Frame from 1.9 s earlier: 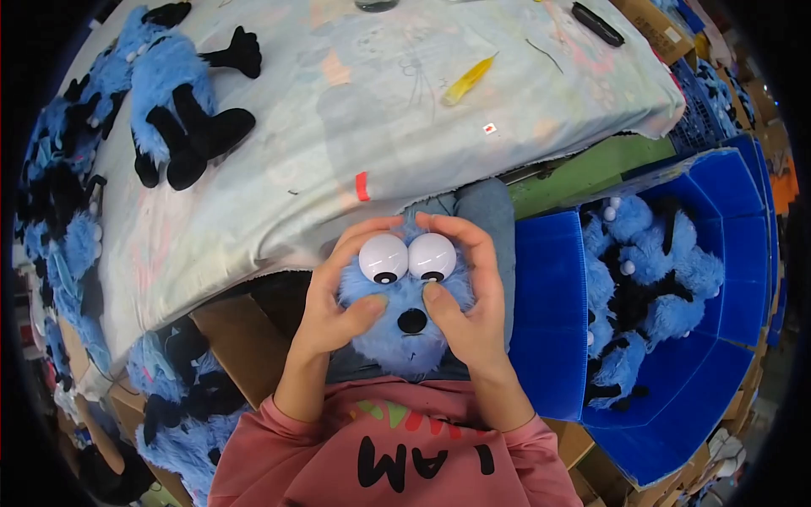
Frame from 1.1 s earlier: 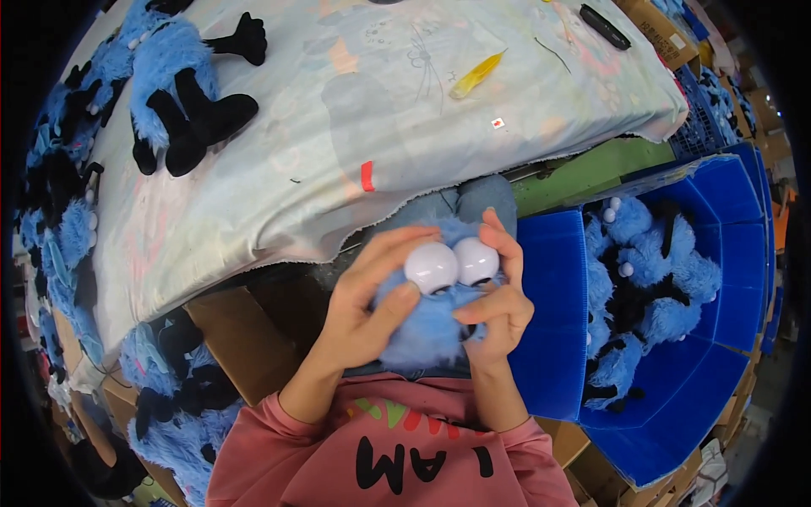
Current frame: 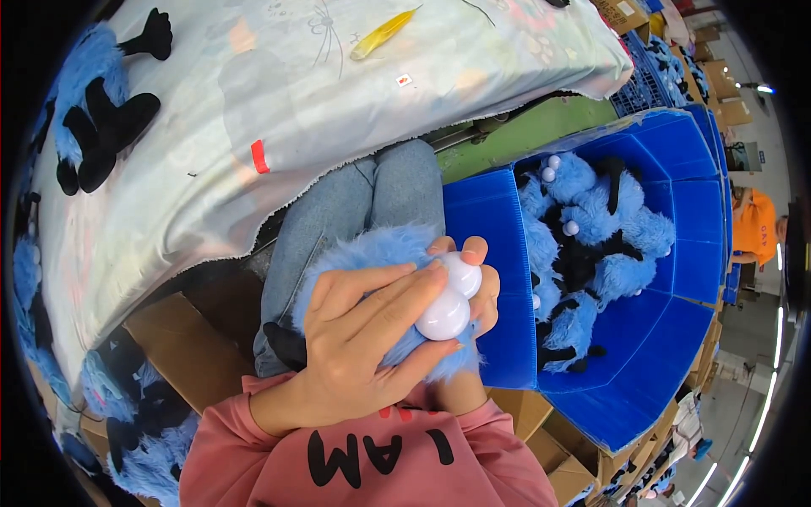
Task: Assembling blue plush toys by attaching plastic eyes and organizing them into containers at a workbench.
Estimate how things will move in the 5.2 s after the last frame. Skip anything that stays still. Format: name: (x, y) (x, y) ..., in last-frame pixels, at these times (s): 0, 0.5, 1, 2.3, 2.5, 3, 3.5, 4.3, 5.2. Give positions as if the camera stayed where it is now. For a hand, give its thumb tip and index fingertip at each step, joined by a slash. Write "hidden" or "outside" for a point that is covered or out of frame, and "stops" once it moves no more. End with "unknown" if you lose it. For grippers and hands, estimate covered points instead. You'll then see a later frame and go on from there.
blue plush toy with white eyes: (380, 289) (378, 288) (378, 285) (385, 282) (375, 277) (356, 302) (378, 283) (362, 329) (529, 480)
strip of red tape: (260, 156) (260, 156) (260, 156) (260, 156) (260, 156) (260, 156) (398, 320) hidden (543, 496)
left hand: (424, 339)/(439, 273) (422, 316)/(444, 265) (428, 309)/(448, 265) (437, 298)/(460, 257) (429, 292)/(453, 253) (242, 169)/(229, 138) (373, 320)/(371, 300) (334, 319)/(342, 250) (484, 334)/(506, 301)
right hand: (473, 301)/(463, 323) (410, 348)/(454, 276) (424, 346)/(457, 273) unknown

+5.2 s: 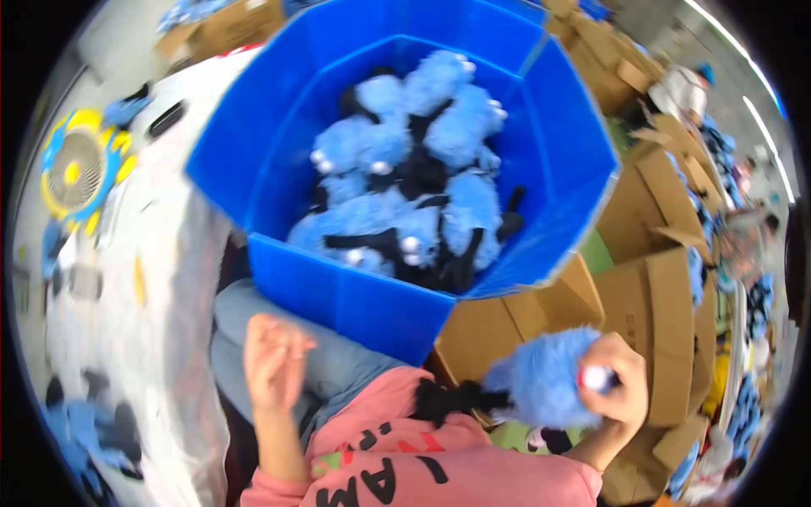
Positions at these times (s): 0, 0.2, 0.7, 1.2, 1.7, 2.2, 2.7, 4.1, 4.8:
blue plush toy with white eyes: (547, 378) (496, 367) hidden hidden hidden hidden hidden hidden hidden
blue plush toy with white eyes: hidden hidden hidden hidden (322, 221) (326, 200) (213, 361) (213, 388) (222, 409)
strip of red tape: hidden hidden hidden hidden hidden (314, 210) (217, 394) (205, 406) (227, 445)
left hand: (283, 350)/(275, 320) (265, 388)/(273, 344) (281, 316)/(285, 279) (190, 367)/(178, 356) (218, 396)/(198, 378) (219, 373)/(202, 344) (189, 432)/(135, 365) (218, 409)/(190, 386) (237, 441)/(207, 416)
right hand: (575, 391)/(581, 373) (489, 349)/(488, 338) (437, 351)/(434, 344) (437, 354)/(437, 352) (327, 204)/(326, 188) (370, 223)/(364, 194) (273, 372)/(248, 337) (140, 291)/(133, 276) (134, 440)/(100, 406)

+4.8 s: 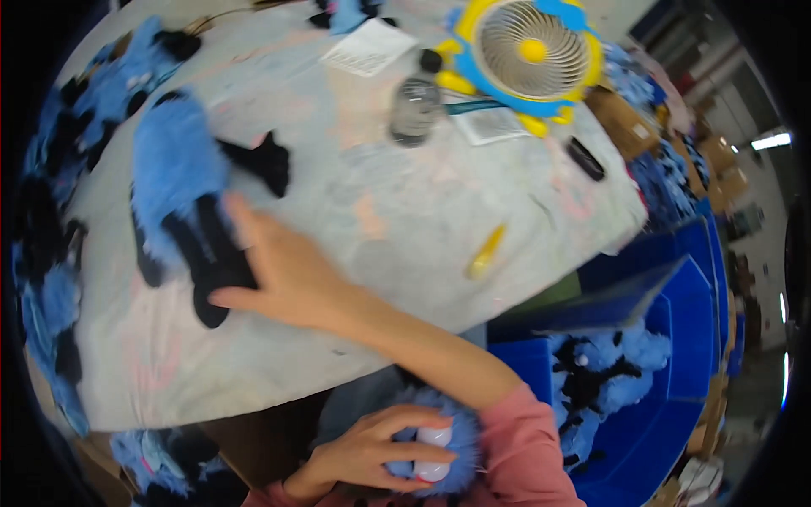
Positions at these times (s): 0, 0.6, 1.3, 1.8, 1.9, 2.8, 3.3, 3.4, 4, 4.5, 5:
blue plush toy with black limbs: (177, 171) (167, 231) stops
blue plush toy with white eyes: (437, 444) (434, 440) (436, 420) (460, 435) (460, 433) (456, 434) (456, 433) (456, 432) (467, 431) (478, 431) (468, 433)
strip of red tape: (424, 482) (417, 466) (422, 433) (455, 460) (455, 459) (447, 459) (446, 459) (443, 458) (473, 452) (495, 450) (529, 444)
wooden cotton swab: hidden hidden hidden (470, 453) (477, 451) (463, 455) (466, 456) (458, 456) (492, 462) (495, 463) (520, 403)
left hand: (425, 479)/(450, 458) (421, 465)/(433, 439) (428, 439)/(441, 409) (459, 464)/(472, 437) (458, 463)/(470, 436) (452, 465)/(465, 438) (451, 463)/(463, 436) (452, 463)/(463, 436) (469, 457)/(480, 433) (482, 449)/(498, 430) (461, 443)/(474, 417)
right hand: (229, 291)/(236, 196) (306, 208)/(304, 195) (552, 290)/(546, 279) (486, 444)/(483, 444) (487, 440)/(485, 442) (482, 443)/(478, 445) (473, 442)/(470, 445) (472, 442)/(468, 445) (490, 444)/(486, 441) (493, 450)/(493, 446) (522, 438)/(532, 437)

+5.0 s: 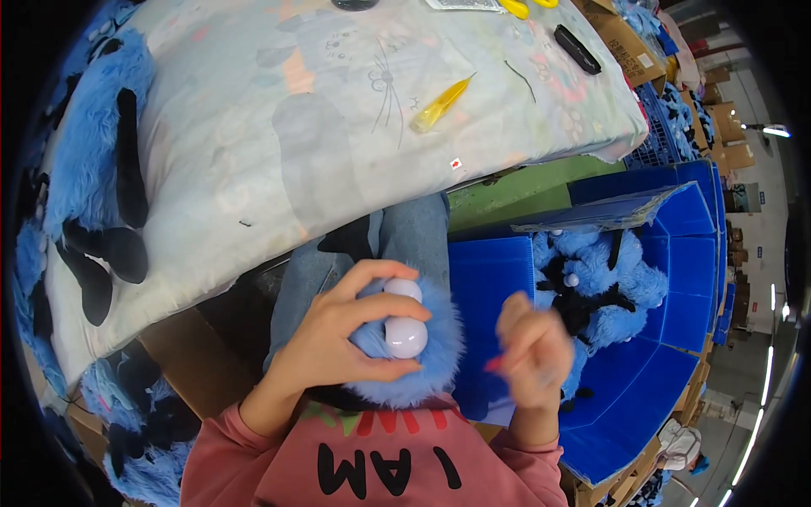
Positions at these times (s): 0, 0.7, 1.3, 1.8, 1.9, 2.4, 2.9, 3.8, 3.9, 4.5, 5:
blue plush toy with white eyes: (412, 342) (393, 340) (402, 389) (399, 374) (374, 333) (472, 302) (288, 143) (149, 66) stops
strip of red tape: (494, 365) (475, 170) stops
wooden cotton swab: (486, 304) (521, 185) (555, 273) (576, 360) (547, 319) hidden hidden hidden (539, 288) (509, 282) (533, 304)
blue plush toy with white eyes: hidden hidden hidden hidden hidden hidden hidden (521, 275) (521, 275) (524, 285) (588, 302)
left hand: (409, 357)/(422, 320) (378, 363)/(396, 318) (386, 456)/(402, 416) (358, 435)/(315, 357) (304, 320)/(292, 253) (438, 389)/(413, 278) (256, 239)/(239, 152) (517, 506)/(542, 497) (547, 500)/(567, 492) (406, 359)/(415, 347) (400, 344)/(424, 319)
right hand: (488, 356)/(501, 354) (493, 188)/(495, 175) (498, 452)/(481, 442) (558, 355)/(529, 368) (526, 307)/(501, 325) (447, 287)/(440, 269) (537, 214)/(521, 197) (516, 285)/(511, 288) (537, 289)/(533, 293) (495, 290)/(494, 280) (610, 320)/(627, 303)

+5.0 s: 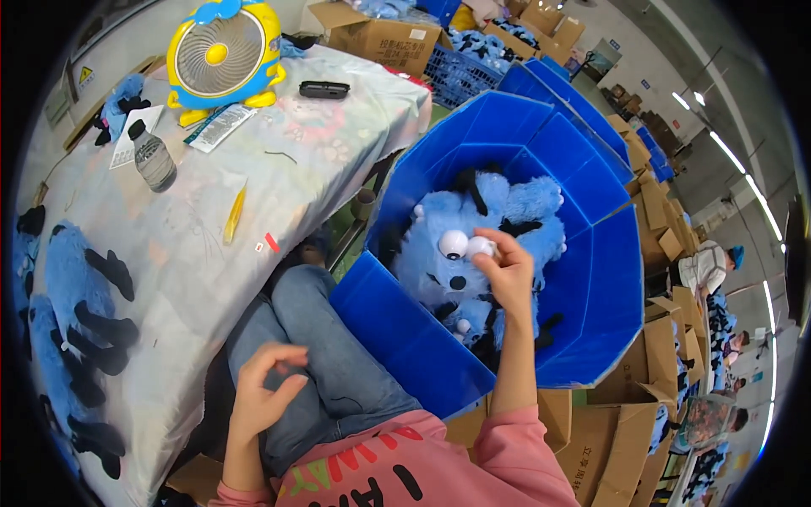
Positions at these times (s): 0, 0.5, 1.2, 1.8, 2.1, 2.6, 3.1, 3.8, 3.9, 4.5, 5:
wooden cotton swab: (404, 296) (352, 308) (365, 418) (429, 331) (401, 313) (416, 361) (407, 360) (405, 366) (403, 367) (363, 336) (317, 326)
blue plush toy with white eyes: (444, 262) (291, 423) (260, 435) (338, 399) (336, 385) (324, 372) (324, 372) (323, 372) (324, 371) (307, 366) (264, 356)
left hand: (303, 383)/(305, 356) (287, 440)/(265, 326) (235, 469)/(255, 440) (416, 461)/(395, 433) (410, 411)/(387, 392) (405, 376)/(390, 350) (400, 372)/(385, 351) (400, 376)/(385, 354) (399, 375)/(384, 353) (320, 381)/(300, 337) (280, 375)/(246, 322)
right hand: (469, 260)/(477, 235) (302, 368)/(285, 322) (323, 428)/(306, 429) (409, 333)/(390, 338) (392, 309)/(374, 312) (419, 357)/(429, 356) (409, 355)/(421, 354) (406, 362)/(420, 361) (407, 362)/(420, 361) (336, 350)/(324, 325) (282, 358)/(271, 316)

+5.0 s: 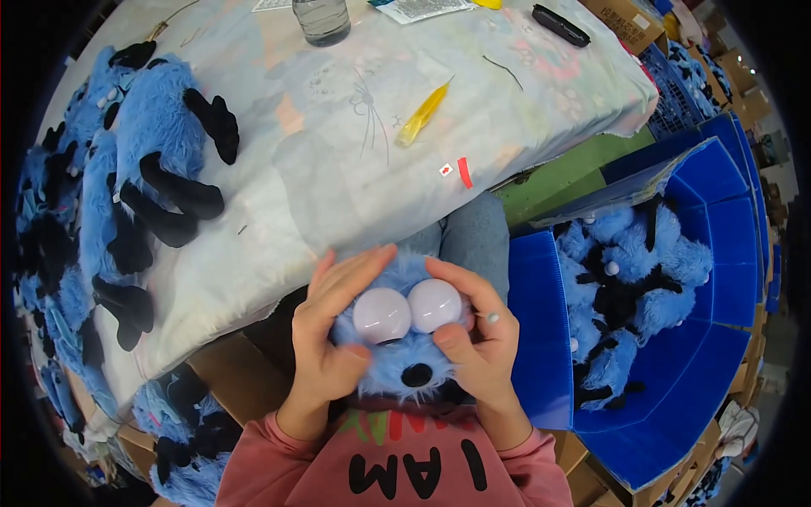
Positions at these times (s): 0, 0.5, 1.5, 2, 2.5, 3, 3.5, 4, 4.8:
wooden cotton swab: (487, 317) (446, 272) (552, 430) (589, 299) (593, 263) (587, 286) (568, 334) (487, 471) (446, 352)
blue plush toy with white eyes: (403, 332) (377, 323) (422, 359) (214, 156) (231, 76) (192, 58) stops
blue plush toy with white eyes: hidden hidden hidden hidden (554, 274) (560, 286) (571, 265) (540, 319) (393, 354)
left hand: (407, 355)/(391, 264) (376, 319)/(344, 240) (407, 409)/(401, 441) (120, 88)/(134, 76) (214, 27)/outside (142, 133)/(151, 97) (376, 314)/(402, 282) (502, 395)/(465, 218) (388, 388)/(392, 303)
right hand: (420, 333)/(428, 269) (393, 309)/(404, 241) (540, 456)/(486, 422) (676, 305)/(650, 309) (588, 272)/(578, 272) (543, 269)/(547, 263) (588, 271)/(589, 270) (493, 412)/(497, 429) (409, 367)/(421, 317)

